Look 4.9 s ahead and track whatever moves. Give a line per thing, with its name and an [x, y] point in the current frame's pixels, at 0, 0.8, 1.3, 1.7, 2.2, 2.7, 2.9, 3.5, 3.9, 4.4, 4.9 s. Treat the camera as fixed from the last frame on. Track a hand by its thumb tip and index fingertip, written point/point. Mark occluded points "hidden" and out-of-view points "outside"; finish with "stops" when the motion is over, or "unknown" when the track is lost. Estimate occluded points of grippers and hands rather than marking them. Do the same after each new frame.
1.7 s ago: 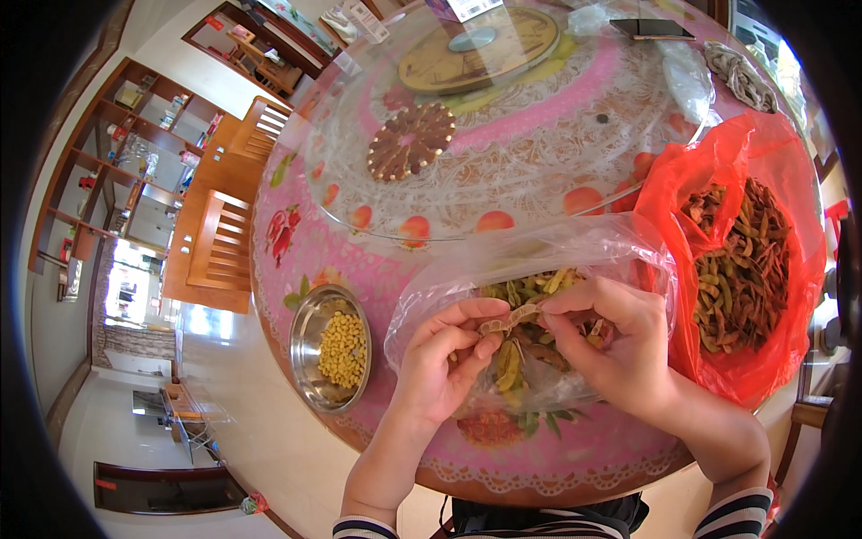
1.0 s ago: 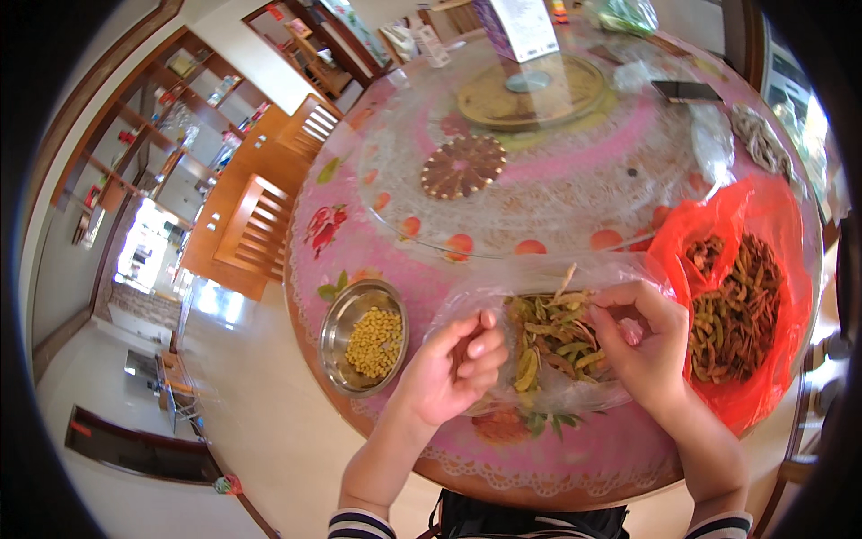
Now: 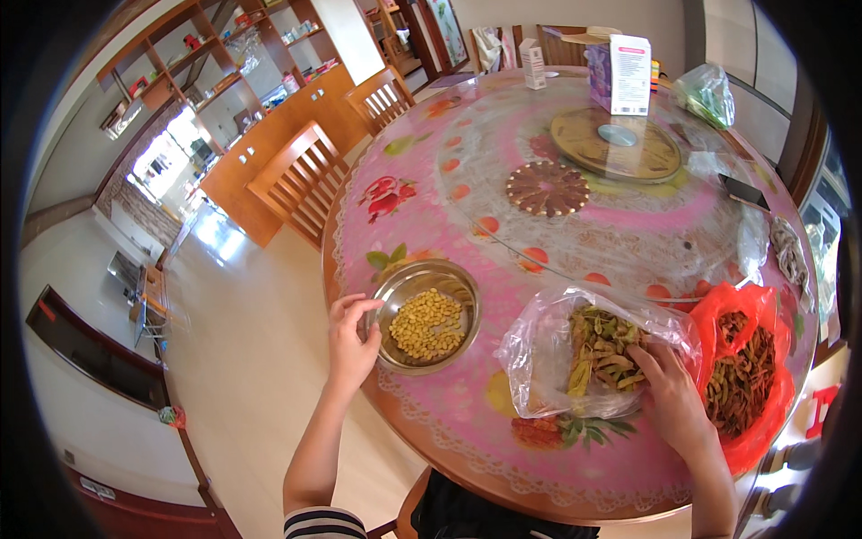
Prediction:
single pale soybean: hidden hidden [416, 326] [390, 305] hidden hidden hidden hidden hidden hidden hidden
left hand: [371, 324]/[378, 303] [404, 329]/[404, 321] [412, 321]/[407, 317] [381, 302]/[387, 307] [513, 336]/[515, 323] [503, 366]/[526, 297] [525, 378]/[545, 328] [382, 310]/[381, 297] [398, 313]/[399, 302] [542, 397]/[548, 388] [551, 341]/[556, 317]
right hand: [649, 394]/[635, 348] [645, 369]/[642, 349] [654, 371]/[653, 357] [652, 380]/[649, 365] [631, 384]/[632, 366] [658, 371]/[663, 351] [733, 378]/[737, 371] [742, 391]/[751, 385] [738, 384]/[746, 374] [698, 367]/[702, 358] [579, 334]/[583, 316]

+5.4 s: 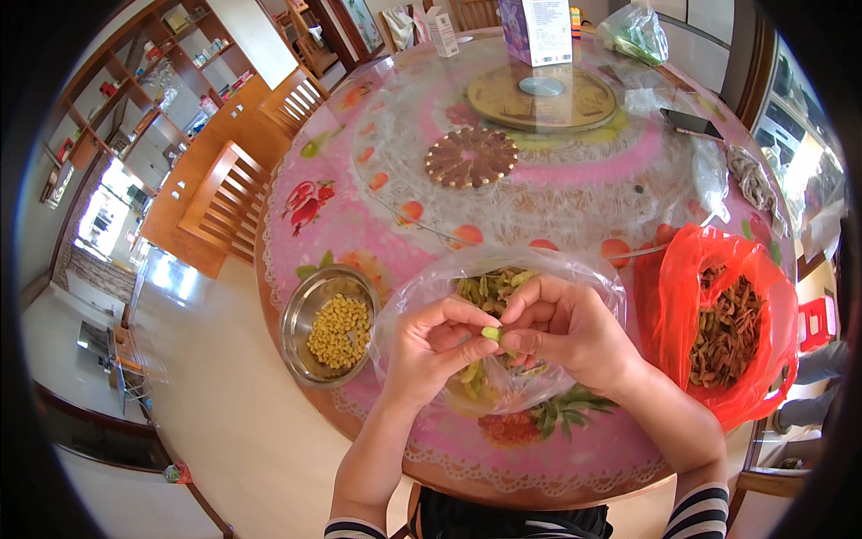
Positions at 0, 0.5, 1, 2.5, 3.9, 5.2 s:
green soybean pod: [492, 333] [489, 328] [493, 330] [500, 318] [527, 295] hidden
left hand: [490, 344]/[489, 320] [487, 337]/[484, 318] [486, 335]/[482, 323] [476, 319]/[474, 309] [447, 302]/[473, 281] [529, 358]/[527, 305]
right hand: [507, 341]/[506, 323] [514, 335]/[512, 322] [513, 339]/[508, 326] [517, 309]/[513, 311] [539, 302]/[540, 295] [618, 377]/[616, 340]

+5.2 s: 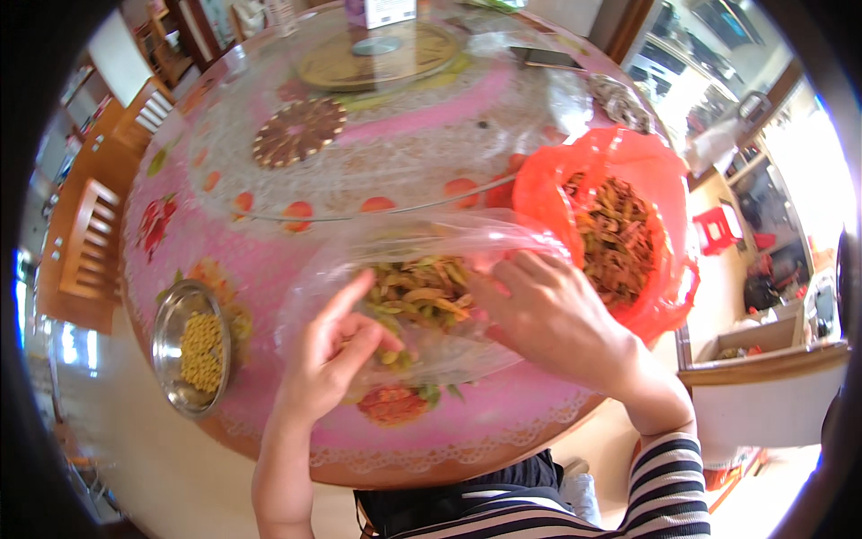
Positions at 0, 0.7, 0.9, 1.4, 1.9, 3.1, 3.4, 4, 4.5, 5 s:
short yellow-green soybean pod: hidden hidden hidden [449, 310] [466, 321] [450, 312] [434, 333] [421, 329] [419, 333] [416, 341]
left hand: [381, 328]/[370, 270] [401, 292]/[382, 218] [419, 307]/[413, 252] [431, 334]/[429, 320] [449, 334]/[446, 327] [439, 332]/[432, 320] [432, 345]/[415, 332] [406, 335]/[404, 327] [422, 343]/[409, 331] [422, 348]/[409, 337]
right hand: [495, 324]/[478, 285] [619, 223]/[619, 214] [625, 217]/[626, 208] [480, 326]/[468, 313] [476, 332]/[470, 316] [458, 321]/[459, 312] [444, 342]/[444, 334] [433, 335]/[439, 329] [433, 346]/[436, 337] [435, 347]/[437, 341]

